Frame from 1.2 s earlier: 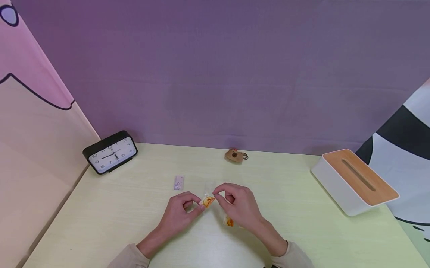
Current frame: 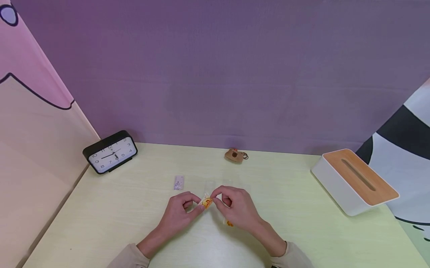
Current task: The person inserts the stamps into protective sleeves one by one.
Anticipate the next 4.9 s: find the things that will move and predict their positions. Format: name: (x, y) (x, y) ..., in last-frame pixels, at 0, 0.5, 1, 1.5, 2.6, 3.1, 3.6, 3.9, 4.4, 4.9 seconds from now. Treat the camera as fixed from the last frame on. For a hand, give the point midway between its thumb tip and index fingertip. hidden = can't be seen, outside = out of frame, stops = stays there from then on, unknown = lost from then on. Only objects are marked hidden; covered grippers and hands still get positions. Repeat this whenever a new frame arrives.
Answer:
orange and white stamp: (207, 203) (206, 204) (206, 201) (207, 201) (210, 201) (199, 190) (195, 186) stops
clear stamp sleeve: (206, 203) (205, 204) (206, 201) (206, 201) (208, 201) (198, 190) (194, 186) stops
left hand: (213, 203) (213, 203) (212, 202) (214, 203) (212, 200) (203, 192) (199, 187) stops
right hand: (221, 197) (219, 199) (221, 195) (221, 197) (223, 197) (230, 197) (240, 202) stops

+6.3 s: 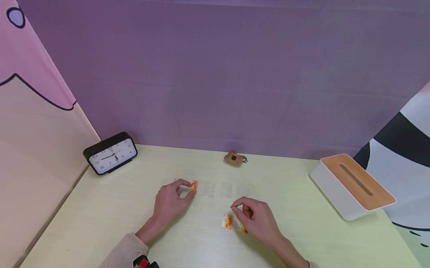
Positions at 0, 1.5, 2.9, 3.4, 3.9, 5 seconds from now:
orange and yellow stamp: (228, 222) (227, 220) (224, 203) (221, 199) (218, 201) (218, 205)
clear stamp sleeve: (209, 190) (207, 193) (210, 209) (211, 211) stops
left hand: (203, 187) (213, 195) (214, 206) (215, 209) stops
right hand: (240, 206) (236, 217) (236, 199) (232, 196) (229, 197) (230, 202)

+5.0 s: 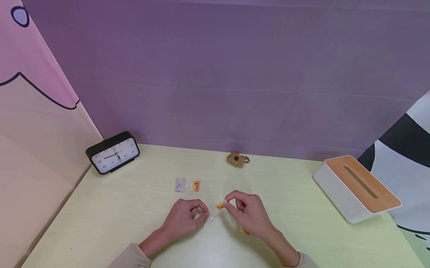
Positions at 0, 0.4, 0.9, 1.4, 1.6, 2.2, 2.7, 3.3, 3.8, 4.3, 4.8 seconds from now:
orange and yellow stamp: (220, 205) (219, 209) (217, 203) (216, 205) (216, 207) (216, 209) (215, 212) (214, 212) (214, 213) (213, 208) (217, 210)

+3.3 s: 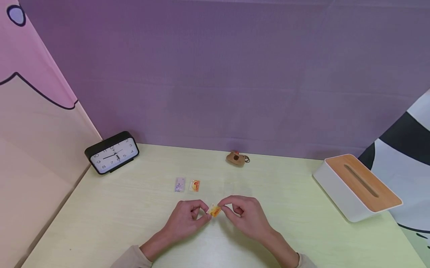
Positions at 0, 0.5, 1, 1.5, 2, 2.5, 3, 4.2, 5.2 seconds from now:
orange and yellow stamp: (214, 211) (214, 213) (212, 207) (217, 210) (219, 211) (218, 204) (213, 196) (212, 188) (212, 188)
clear stamp sleeve: (213, 212) (213, 213) (212, 207) (216, 210) (218, 211) (217, 204) (212, 196) (211, 188) (212, 188)
left hand: (219, 212) (219, 214) (218, 209) (224, 213) (222, 210) (221, 205) (216, 196) (213, 187) (217, 188)
right hand: (228, 206) (227, 207) (231, 201) (230, 204) (231, 204) (244, 197) (260, 202) (267, 210) (268, 210)

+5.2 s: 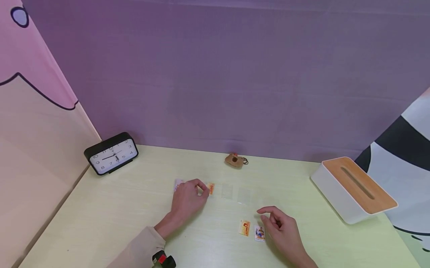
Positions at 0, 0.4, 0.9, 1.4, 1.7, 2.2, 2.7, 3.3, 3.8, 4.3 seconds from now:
orange and yellow stamp: (245, 228) (245, 228) (245, 228) (245, 228) (245, 228) (245, 228) (245, 228) (244, 228) (241, 229) (244, 214)
clear stamp sleeve: (227, 191) (227, 191) (227, 191) (227, 191) (227, 192) (221, 202) (220, 205) (220, 205) (220, 202) (221, 201)
left hand: (215, 189) (218, 190) (227, 190) (234, 188) (233, 192) (228, 202) (225, 205) stops
right hand: (266, 212) (265, 212) (260, 213) (260, 213) (260, 213) (260, 213) (253, 221) (252, 222) (253, 221) (254, 211)

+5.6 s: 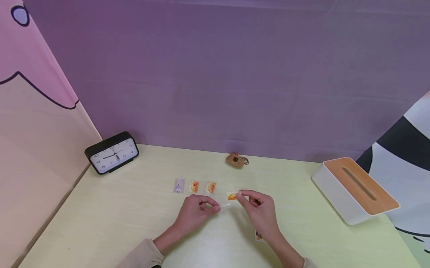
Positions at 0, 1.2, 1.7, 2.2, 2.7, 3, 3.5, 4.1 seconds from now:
orange and yellow stamp: (234, 196) (231, 201) (228, 204) (228, 198) (227, 200) (227, 200) (224, 204) (223, 205)
right hand: (243, 193) (241, 198) (237, 201) (242, 195) (241, 197) (240, 197) (237, 201) (235, 202)

